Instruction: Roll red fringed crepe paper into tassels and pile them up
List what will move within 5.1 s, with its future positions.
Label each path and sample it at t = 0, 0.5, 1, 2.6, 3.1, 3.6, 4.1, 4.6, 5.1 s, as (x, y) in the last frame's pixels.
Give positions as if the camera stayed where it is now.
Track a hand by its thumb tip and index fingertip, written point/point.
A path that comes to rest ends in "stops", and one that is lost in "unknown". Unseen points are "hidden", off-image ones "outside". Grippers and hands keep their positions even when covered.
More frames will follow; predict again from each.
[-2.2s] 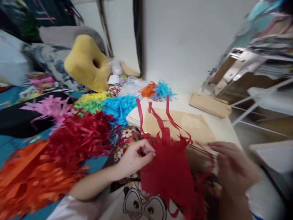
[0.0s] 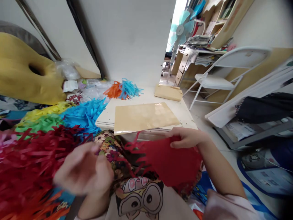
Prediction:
red fringed crepe paper: (168, 160) (162, 161) (151, 157) (165, 150) (149, 135) (144, 120) (144, 118) (146, 115) (149, 113)
left hand: (106, 153)/(92, 142) (147, 159)/(151, 155) (138, 142)/(140, 139) unknown
right hand: (170, 145)/(166, 147) (162, 145)/(161, 148) (176, 152)/(150, 163) (182, 142)/(183, 153) (185, 140)/(176, 136) (184, 120)/(181, 116) (145, 134)/(143, 124) (155, 123)/(155, 126) (154, 118)/(156, 121)

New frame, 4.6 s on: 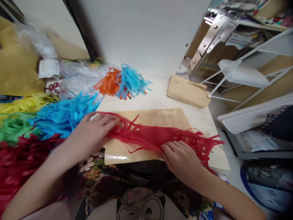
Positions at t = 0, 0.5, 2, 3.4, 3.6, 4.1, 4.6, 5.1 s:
red fringed crepe paper: (153, 137) (157, 132) (154, 131) (148, 132) (150, 134) (150, 132) (154, 129) (152, 129)
left hand: (113, 137)/(119, 126) (153, 140)/(147, 143) (147, 129)/(144, 128) (144, 135)/(145, 128) (142, 135)/(144, 129) (137, 137)/(139, 137) (139, 135)/(140, 134) (113, 116)/(115, 109)
right hand: (166, 151)/(165, 155) (164, 142)/(166, 146) (173, 130)/(167, 126) (138, 153)/(149, 128) (145, 158)/(159, 128) (147, 156)/(160, 127) (148, 151)/(162, 125) (148, 152)/(162, 125)

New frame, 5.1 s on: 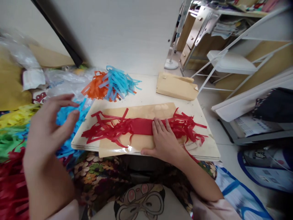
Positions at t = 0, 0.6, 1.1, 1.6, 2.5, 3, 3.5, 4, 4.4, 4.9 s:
red fringed crepe paper: (144, 126) (146, 129) (145, 140) (147, 141) (147, 138) (151, 141) (150, 148) (153, 145) stops
left hand: (99, 119)/(101, 111) (144, 145)/(141, 132) (141, 154)/(143, 152) (140, 144)/(137, 148) (138, 133)/(138, 136) (150, 152)/(150, 148) (147, 152)/(145, 155) (143, 140)/(137, 146) (143, 139)/(137, 146) (145, 142)/(145, 143)
right hand: (141, 149)/(153, 122) (145, 149)/(149, 127) (152, 154)/(146, 144) (154, 144)/(154, 149) (149, 146)/(148, 134) (158, 152)/(154, 143) (155, 152)/(153, 153) (164, 143)/(169, 150) (166, 142)/(171, 147) (161, 156)/(153, 146)

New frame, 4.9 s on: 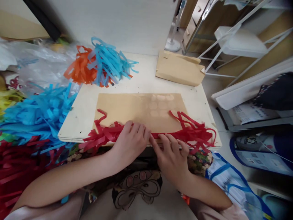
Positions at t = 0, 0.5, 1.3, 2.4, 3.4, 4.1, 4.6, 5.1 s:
left hand: (143, 133)/(143, 134) (149, 146)/(154, 138) (143, 140)/(146, 138) (144, 135)/(138, 136) (144, 129)/(133, 136) (145, 133)/(145, 136) (136, 147)/(145, 136) (135, 148)/(144, 137)
right hand: (160, 147)/(152, 137) (164, 146)/(164, 136) (156, 144)/(153, 141) (162, 139)/(164, 142) (169, 137)/(171, 143) (166, 142)/(163, 141) (158, 147)/(149, 133) (168, 145)/(162, 133)

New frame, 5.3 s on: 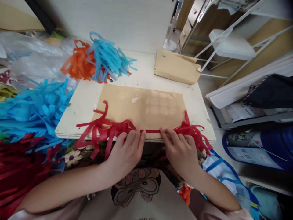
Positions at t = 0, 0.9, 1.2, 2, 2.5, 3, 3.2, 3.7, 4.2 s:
red fringed crepe paper: (151, 131) (161, 151) (164, 164) outside outside outside outside outside (170, 217)
left hand: (135, 141)/(144, 131) (145, 150)/(151, 143) (151, 165)/(155, 155) outside outside/(172, 219) outside outside (175, 209)/(175, 202) outside/(161, 211)
right hand: (169, 141)/(162, 129) (185, 160)/(175, 151) (188, 174)/(178, 167) outside outside outside outside outside/(168, 211) (180, 213)/(178, 210)

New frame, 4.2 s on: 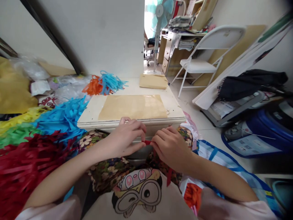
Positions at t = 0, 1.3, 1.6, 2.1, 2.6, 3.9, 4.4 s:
red fringed crepe paper: (148, 144) (123, 141) (125, 131) (129, 131) (128, 123) (146, 147) (142, 137)
left hand: (144, 143)/(143, 142) (96, 98)/(99, 97) (86, 90)/(84, 93) (82, 88)/(79, 89) (116, 113)/(118, 112) (130, 124)/(129, 120) (134, 119)/(135, 119)
right hand: (154, 140)/(155, 145) (120, 134)/(118, 137) (128, 131)/(124, 135) (130, 134)/(127, 135) (126, 114)/(124, 115) (132, 124)/(132, 128) (135, 122)/(140, 121)

